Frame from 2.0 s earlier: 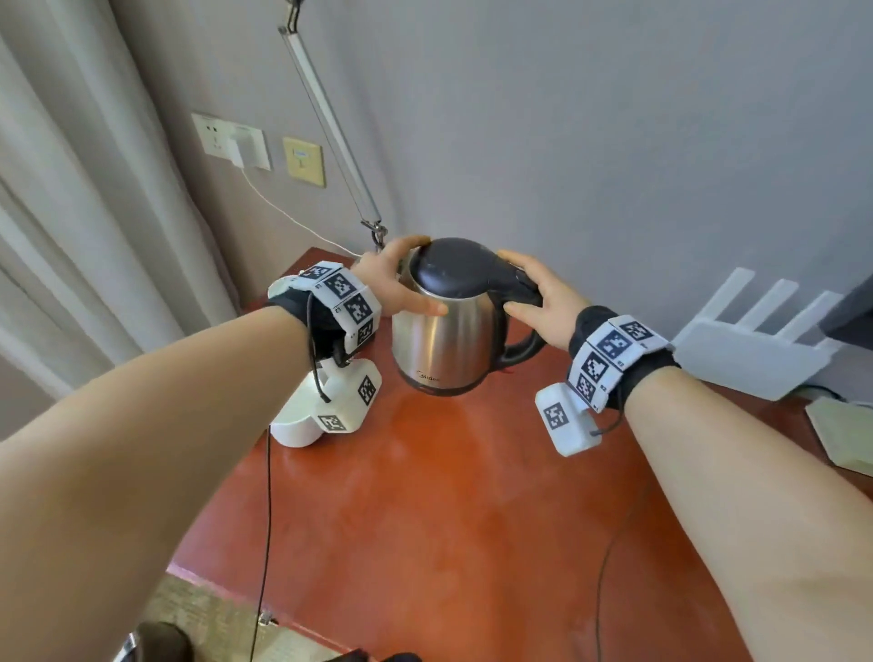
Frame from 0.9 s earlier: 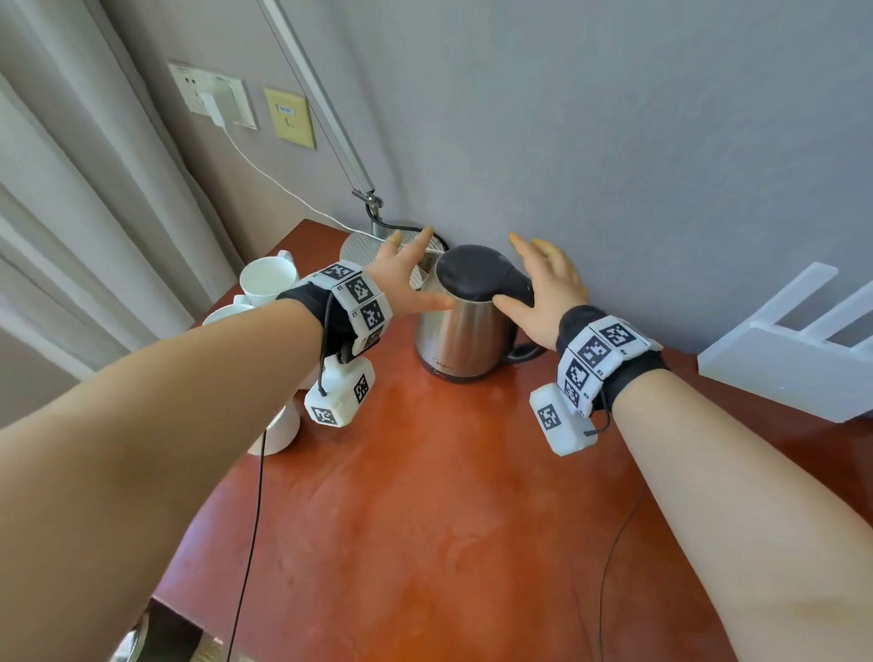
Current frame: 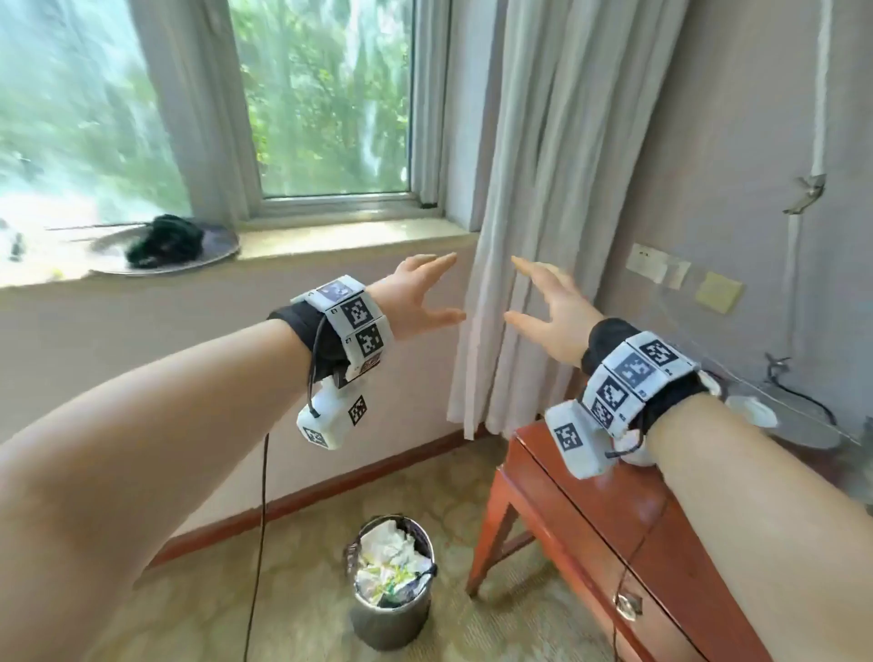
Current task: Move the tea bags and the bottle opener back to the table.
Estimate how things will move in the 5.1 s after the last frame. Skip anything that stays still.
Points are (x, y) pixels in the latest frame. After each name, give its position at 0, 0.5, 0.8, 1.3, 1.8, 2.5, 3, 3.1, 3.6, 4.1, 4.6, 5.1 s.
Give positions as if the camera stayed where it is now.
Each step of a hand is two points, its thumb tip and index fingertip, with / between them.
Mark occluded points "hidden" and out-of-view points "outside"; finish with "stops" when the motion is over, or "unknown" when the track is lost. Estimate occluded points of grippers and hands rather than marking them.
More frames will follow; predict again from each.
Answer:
clear holder of green tea bags: (16, 246) (16, 246) (16, 246) (16, 246) (12, 253) (21, 227) (241, 288) (301, 315) (534, 393) (658, 434) (591, 442) (590, 457)
yellow-handled bottle opener: hidden (42, 269) (42, 269) (42, 269) (37, 246) (94, 213) (326, 290) (392, 319) (665, 443) (772, 479) (642, 486) (625, 486)
left hand: (464, 312)/(452, 250) (152, 301)/(137, 261) (13, 289)/outside outside outside/(17, 234) (14, 241)/(14, 202) (227, 309)/(255, 254) (288, 336)/(319, 279) (524, 412)/(566, 361) (656, 451)/(692, 407) (575, 455)/(615, 424) (572, 468)/(610, 438)
right hand: (506, 315)/(510, 260) (242, 286)/(233, 251) (121, 268)/(110, 241) (15, 260)/(26, 248) (28, 244)/(35, 238) (83, 211)/(98, 202) (314, 293)/(321, 278) (380, 324)/(387, 308) (645, 441)/(660, 425) (765, 483)/(762, 461) (636, 487)/(635, 472) (608, 498)/(612, 486)

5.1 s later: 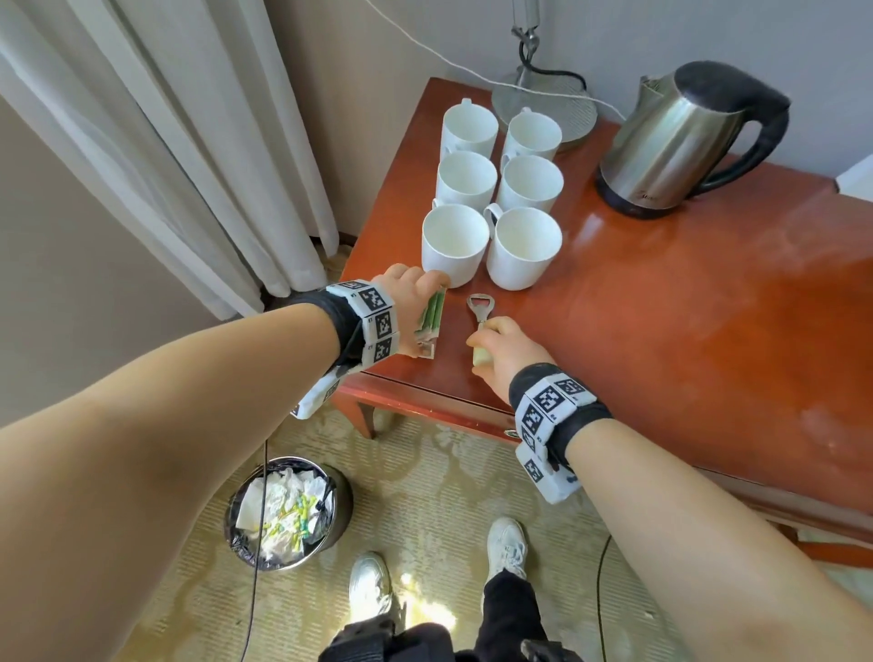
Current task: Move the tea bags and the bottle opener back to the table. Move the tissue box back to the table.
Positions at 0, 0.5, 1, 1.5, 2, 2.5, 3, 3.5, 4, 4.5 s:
clear holder of green tea bags: (430, 321) (428, 326) hidden hidden hidden hidden hidden hidden hidden (412, 319)
yellow-handled bottle opener: (482, 328) (479, 334) hidden hidden hidden hidden hidden hidden hidden outside
left hand: (421, 355)/(438, 279) (415, 363)/(436, 276) (68, 401)/outside unknown
right hand: (476, 363)/(469, 338) (471, 367)/(465, 323) (128, 342)/(91, 230) unknown

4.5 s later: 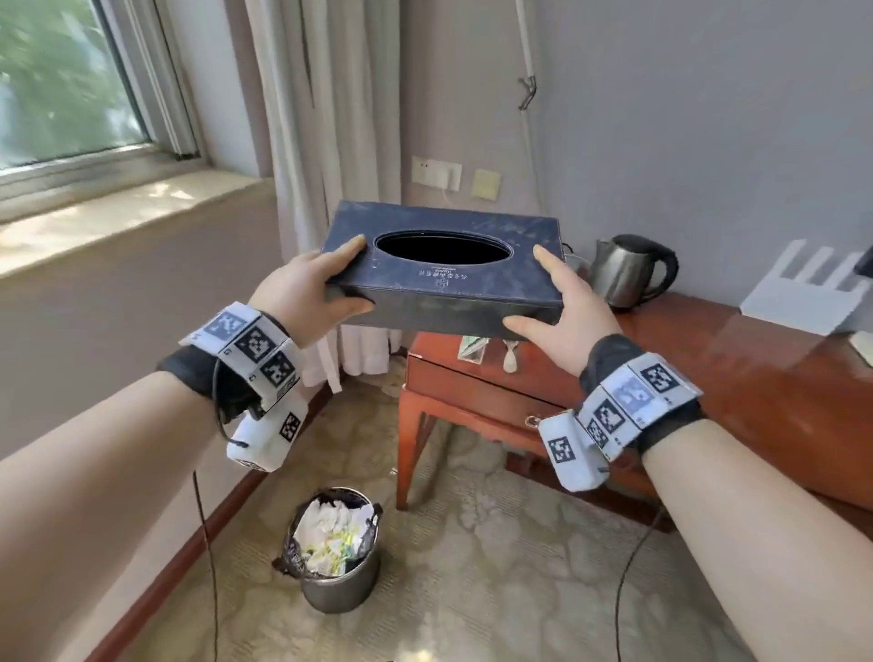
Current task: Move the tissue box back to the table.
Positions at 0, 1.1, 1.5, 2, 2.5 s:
dark blue tissue box: (445, 269) (736, 270) (788, 281) (772, 314) (745, 324)
left hand: (367, 300)/(359, 230) (687, 281)/(680, 243) (741, 290)/(732, 260) (740, 320)/(729, 297) (715, 329)/(707, 302)
right hand: (506, 318)/(534, 245) (785, 303)/(808, 261) (836, 309)/(855, 274) (812, 339)/(817, 313) (785, 349)/(786, 324)

